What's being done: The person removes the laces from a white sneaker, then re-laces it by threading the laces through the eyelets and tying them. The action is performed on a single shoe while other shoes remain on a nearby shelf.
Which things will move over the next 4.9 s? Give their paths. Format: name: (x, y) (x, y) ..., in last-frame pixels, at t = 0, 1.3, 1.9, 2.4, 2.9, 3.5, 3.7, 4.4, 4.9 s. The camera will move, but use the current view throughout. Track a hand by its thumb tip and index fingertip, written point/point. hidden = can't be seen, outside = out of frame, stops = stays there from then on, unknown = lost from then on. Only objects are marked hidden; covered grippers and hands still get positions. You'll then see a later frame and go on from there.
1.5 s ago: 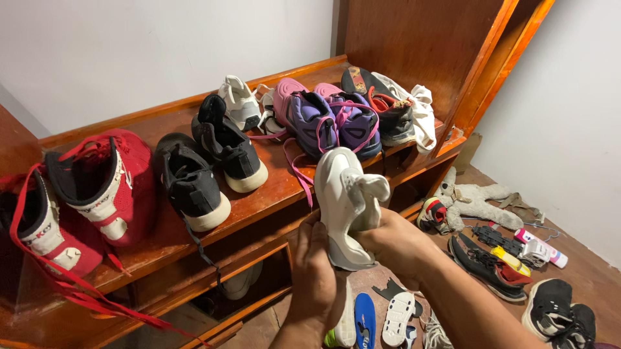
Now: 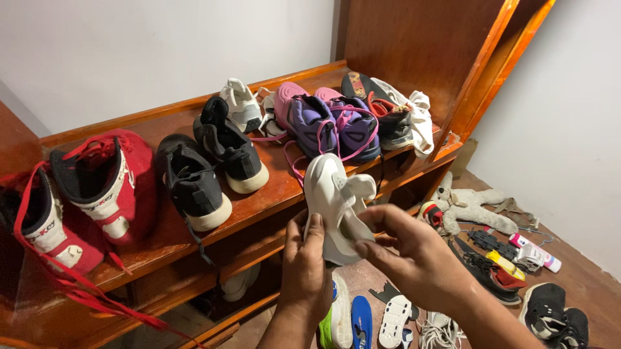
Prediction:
white and gray sneaker: (338, 207) (345, 206) (370, 208) (373, 208) (394, 188) (375, 230) (381, 224) (392, 229) (387, 230)
white shoelace: hidden hidden hidden hidden (336, 229) (334, 274) (334, 291) (325, 230) (348, 250)
left hand: (313, 214)/(317, 210) (312, 215)/(327, 207) (339, 220)/(354, 217) (332, 230)/(343, 215) (331, 226)/(326, 223) (350, 242)/(353, 218) (341, 225)/(344, 222) (317, 212)/(327, 227) (349, 255)/(351, 264)
right hand: (366, 241)/(358, 227) (343, 277)/(353, 255) (375, 227)/(360, 213) (389, 205)/(362, 203) (401, 205)/(386, 187) (396, 233)/(370, 213) (402, 230)/(376, 218) (395, 237)/(404, 221) (411, 227)/(378, 225)

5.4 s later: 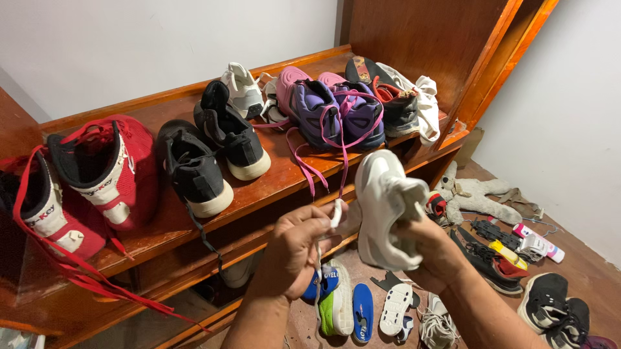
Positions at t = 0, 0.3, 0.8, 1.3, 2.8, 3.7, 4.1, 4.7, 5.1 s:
white and gray sneaker: (387, 211) (385, 225) (402, 264) (408, 243) (436, 272) (412, 253) (405, 239) (365, 221) (361, 218)
white shoelace: (336, 217) (354, 221) (355, 263) (344, 223) (370, 213) (370, 224) hidden hidden hidden
left hand: (329, 225)/(340, 222) (345, 241)/(347, 253) (343, 264)/(342, 268) (333, 218)/(336, 224) (357, 228)/(363, 227) (371, 227)/(368, 234) (403, 277)/(360, 197) (348, 232)/(330, 190) (362, 238)/(332, 196)
right hand: (398, 224)/(378, 201) (415, 191)/(368, 201) (414, 221)/(377, 232) (427, 211)/(384, 208) (457, 244)/(404, 220) (412, 222)/(396, 219) (415, 211)/(399, 192) (390, 236)/(389, 203) (380, 238)/(375, 216)

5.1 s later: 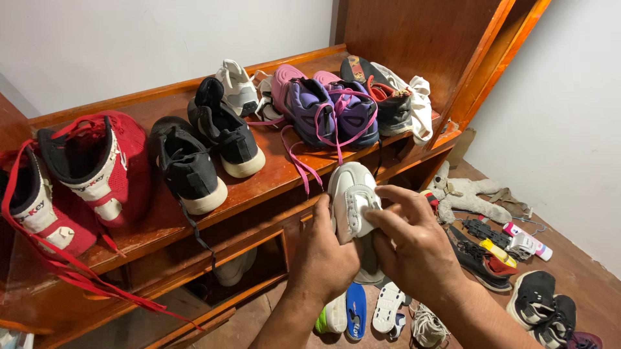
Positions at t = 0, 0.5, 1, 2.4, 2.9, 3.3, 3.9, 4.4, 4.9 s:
white and gray sneaker: (355, 215) (358, 215) (384, 219) (371, 234) (370, 234) (371, 228) (372, 230) (368, 225) (364, 219)
white shoelace: hidden hidden (338, 235) (358, 220) (356, 219) (354, 218) (356, 219) (355, 211) (351, 213)
left hand: (356, 235)/(326, 193) (353, 241)/(330, 194) (364, 225)/(344, 196) (354, 217)/(356, 210) (350, 217)/(351, 216) (350, 219)/(354, 220) (353, 220)/(351, 220) (369, 233)/(348, 209) (354, 233)/(347, 213)
right hand: (374, 235)/(368, 213) (374, 233)/(370, 204) (384, 205)/(396, 166) (371, 223)/(380, 196) (364, 225)/(377, 197) (361, 228)/(373, 200) (367, 228)/(381, 196) (375, 215)/(380, 193) (362, 227)/(370, 207)

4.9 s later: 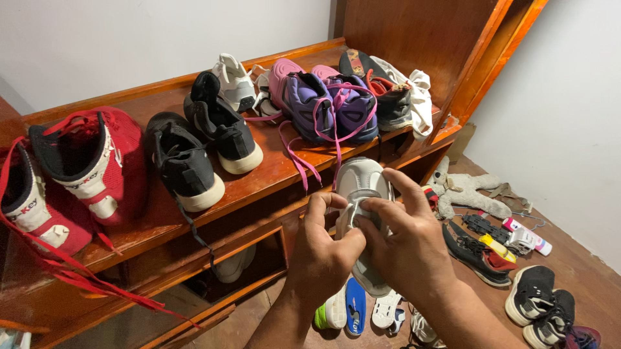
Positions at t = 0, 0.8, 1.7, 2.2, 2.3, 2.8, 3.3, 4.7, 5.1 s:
white and gray sneaker: (364, 215) (357, 225) (364, 235) (359, 244) (359, 242) (357, 238) (357, 227) (358, 219) (355, 208)
white shoelace: (350, 209) (369, 196) (379, 206) (333, 191) (334, 192) (343, 196) (347, 197) (344, 208) hidden
left hand: (354, 229)/(346, 209) (342, 220)/(334, 212) (343, 200)/(342, 200) (334, 197)/(341, 203) (336, 199)/(343, 199) (343, 203)/(346, 199) (342, 203)/(342, 197) (342, 216)/(340, 214) (335, 207)/(335, 196)
right hand: (362, 223)/(369, 203) (403, 193)/(400, 199) (357, 234)/(365, 191) (352, 240)/(360, 195) (345, 245)/(358, 193) (353, 250)/(368, 187) (362, 240)/(360, 203) (366, 231)/(367, 222) (360, 238)/(361, 198)

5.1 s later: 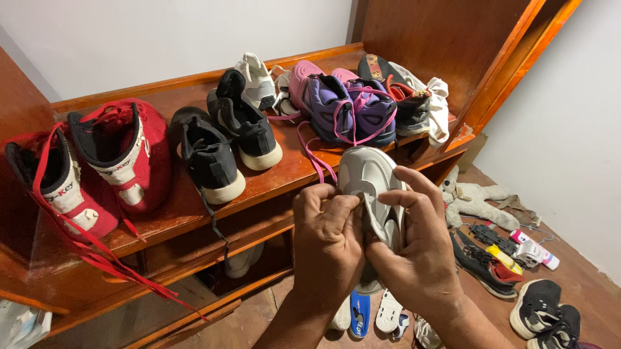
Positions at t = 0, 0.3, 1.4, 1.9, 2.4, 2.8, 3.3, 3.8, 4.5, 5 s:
white and gray sneaker: (374, 211) (373, 211) (375, 215) (382, 214) (373, 216) (374, 216) (373, 219) (375, 220) (386, 230) (388, 234)
white shoelace: hidden hidden (362, 203) hidden hidden hidden hidden hidden (384, 197) (379, 194)
left hand: (354, 209)/(355, 198) (352, 210)/(356, 200) (357, 204)/(370, 205) (360, 205)/(368, 196) (356, 212)/(356, 203) (354, 212)/(357, 202) (359, 212)/(361, 204) (361, 214)/(360, 210) (375, 223)/(381, 203) (366, 232)/(385, 200)
right hand: (378, 241)/(381, 202) (378, 243)/(378, 197) (380, 249)/(384, 197) (381, 251)/(384, 198) (383, 249)/(379, 201) (381, 248)/(376, 201) (386, 254)/(378, 201) (388, 252)/(380, 203) (396, 194)/(391, 192) (400, 186)/(391, 183)

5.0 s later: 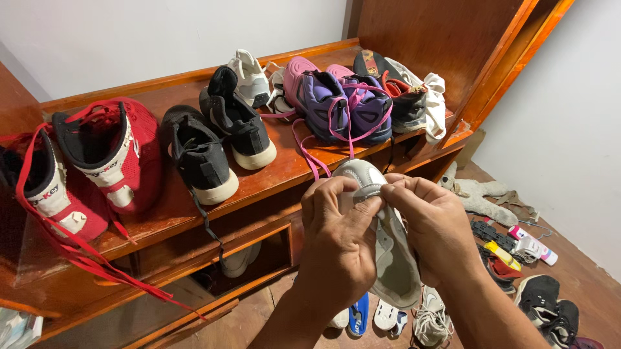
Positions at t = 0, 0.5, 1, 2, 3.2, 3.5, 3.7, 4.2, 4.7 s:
white and gray sneaker: (383, 235) (370, 230) (365, 233) (356, 235) (337, 216) (341, 217) (355, 222) (348, 221) (349, 218)
white shoelace: (374, 194) (383, 199) (417, 193) (454, 184) (420, 183) (393, 211) (383, 199) (390, 200) (391, 214)
left hand: (360, 233)/(379, 200) (344, 187)/(353, 188) (331, 192)/(353, 186) (321, 191)/(346, 183) (302, 180)/(322, 169) (304, 178)/(327, 171) (316, 182)/(337, 170) (312, 179)/(335, 170) (309, 178)/(332, 167)
right hand: (394, 185)/(387, 183) (405, 190)/(387, 184) (460, 178)/(445, 181) (532, 158)/(518, 168) (490, 180)/(482, 192) (428, 224)/(432, 231) (401, 206)/(387, 197) (402, 212)/(397, 219) (397, 229)/(397, 237)

